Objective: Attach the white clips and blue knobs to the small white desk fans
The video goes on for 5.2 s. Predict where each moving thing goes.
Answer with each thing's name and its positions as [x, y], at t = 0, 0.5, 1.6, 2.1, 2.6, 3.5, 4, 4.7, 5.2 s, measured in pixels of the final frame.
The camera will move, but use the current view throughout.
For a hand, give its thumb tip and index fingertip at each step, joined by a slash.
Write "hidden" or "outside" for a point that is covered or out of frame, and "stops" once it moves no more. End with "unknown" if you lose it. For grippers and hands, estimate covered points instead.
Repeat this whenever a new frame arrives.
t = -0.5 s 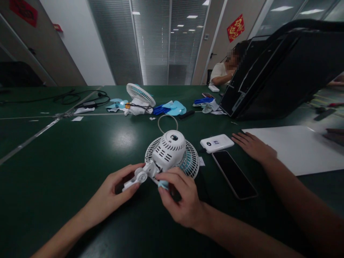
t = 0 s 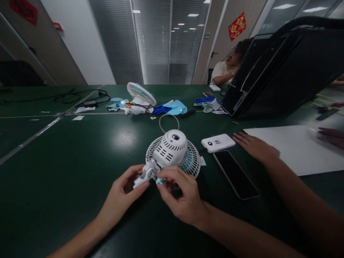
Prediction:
white plastic clip: [142, 177] [143, 175] [147, 178] [148, 179] [149, 179] stops
light blue screw knob: [160, 181] [159, 184] [156, 173] [157, 174] stops
left hand: [148, 181]/[148, 169] [147, 182]/[149, 167] [147, 186]/[149, 170] [147, 189]/[148, 173] [146, 183]/[150, 173] [150, 192]/[148, 170] stops
right hand: [162, 188]/[159, 180] [161, 190]/[157, 182] [166, 184]/[154, 180] [165, 184]/[153, 182] [164, 185]/[152, 182] [164, 184]/[154, 180] [163, 183]/[156, 174] stops

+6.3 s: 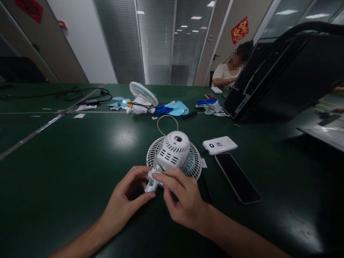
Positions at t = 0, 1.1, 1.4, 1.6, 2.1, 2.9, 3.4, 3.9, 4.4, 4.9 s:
right hand: [168, 188]/[155, 176] [165, 185]/[155, 173] [166, 186]/[156, 172] [166, 187]/[154, 176] [162, 182]/[155, 173] [165, 185]/[163, 182] [171, 187]/[162, 179] [167, 188]/[165, 184] [169, 183]/[164, 180] [172, 187]/[163, 182]

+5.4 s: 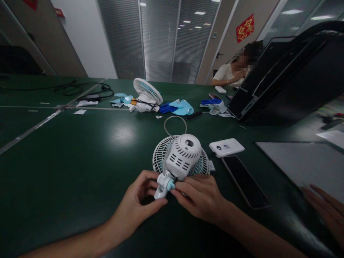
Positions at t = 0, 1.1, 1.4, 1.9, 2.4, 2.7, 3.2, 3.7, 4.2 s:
right hand: [177, 192]/[177, 191] [180, 189]/[172, 185] [173, 193]/[168, 189] [175, 190]/[176, 190] [179, 193]/[172, 186] [175, 194]/[175, 188] [181, 194]/[174, 191] [177, 192]/[177, 191] [184, 196]/[175, 193]

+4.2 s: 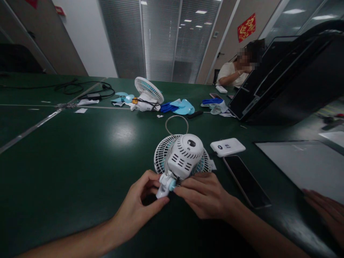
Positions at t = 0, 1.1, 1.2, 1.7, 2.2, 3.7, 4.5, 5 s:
small white desk fan: [183, 156] [183, 156] [183, 156] [178, 155] [113, 117] [80, 114] stops
white plastic clip: [164, 186] [163, 186] [163, 185] [141, 162] [85, 129] hidden [84, 135] [84, 135]
light blue screw knob: [173, 185] [172, 184] [172, 184] [148, 158] [91, 125] [70, 121] [70, 121] [98, 146]
left hand: [168, 199]/[164, 186] [167, 197]/[164, 185] [165, 196]/[163, 176] [155, 164]/[155, 158] [102, 129]/[93, 122] [76, 125]/[69, 117] [78, 123]/[70, 118] [72, 126]/[59, 124]
right hand: [186, 195]/[176, 192] [180, 192]/[179, 192] [178, 198]/[176, 197] [192, 207]/[189, 200] [191, 204]/[189, 198] [173, 204]/[170, 203] [171, 211]/[174, 208] [170, 202]/[177, 205]

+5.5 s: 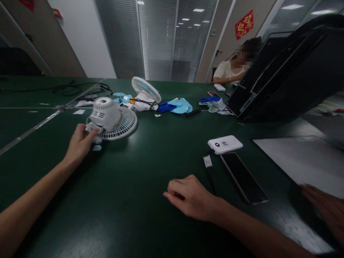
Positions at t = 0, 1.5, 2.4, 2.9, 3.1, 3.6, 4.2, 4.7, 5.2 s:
small white desk fan: [110, 118] [180, 154] [180, 154] [181, 154] [181, 153] [181, 153] stops
white plastic clip: [97, 140] [157, 185] [148, 175] [156, 172] [159, 180] [159, 178] [161, 181] stops
light blue screw knob: [97, 148] hidden [160, 210] [176, 187] [177, 185] [176, 185] [171, 175] [170, 179] [170, 176]
left hand: [103, 130]/[98, 130] [155, 183]/[153, 180] [154, 180]/[153, 172] [157, 172]/[157, 165] [158, 177]/[160, 170] [159, 185]/[162, 173] [162, 196]/[163, 171] [166, 198]/[162, 176] [166, 196]/[160, 174]
right hand: [168, 196]/[176, 200] [158, 220]/[153, 204] [161, 218]/[157, 210] [175, 194]/[174, 184] [177, 188]/[175, 181] [176, 187]/[170, 177] [178, 185]/[167, 176] [179, 182]/[169, 175] [179, 187]/[171, 179]

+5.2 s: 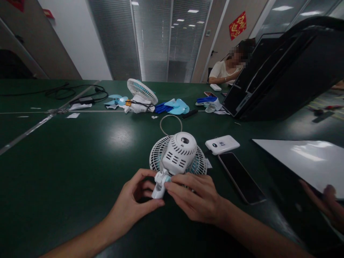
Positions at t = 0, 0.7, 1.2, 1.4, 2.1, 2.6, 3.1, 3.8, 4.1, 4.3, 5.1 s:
right hand: [177, 192]/[168, 185] [176, 190]/[166, 183] [178, 194]/[164, 190] [175, 188]/[166, 179] [175, 187]/[167, 176] [181, 193]/[166, 194] [177, 187]/[175, 170] [177, 188]/[168, 182] [178, 190]/[170, 184] stops

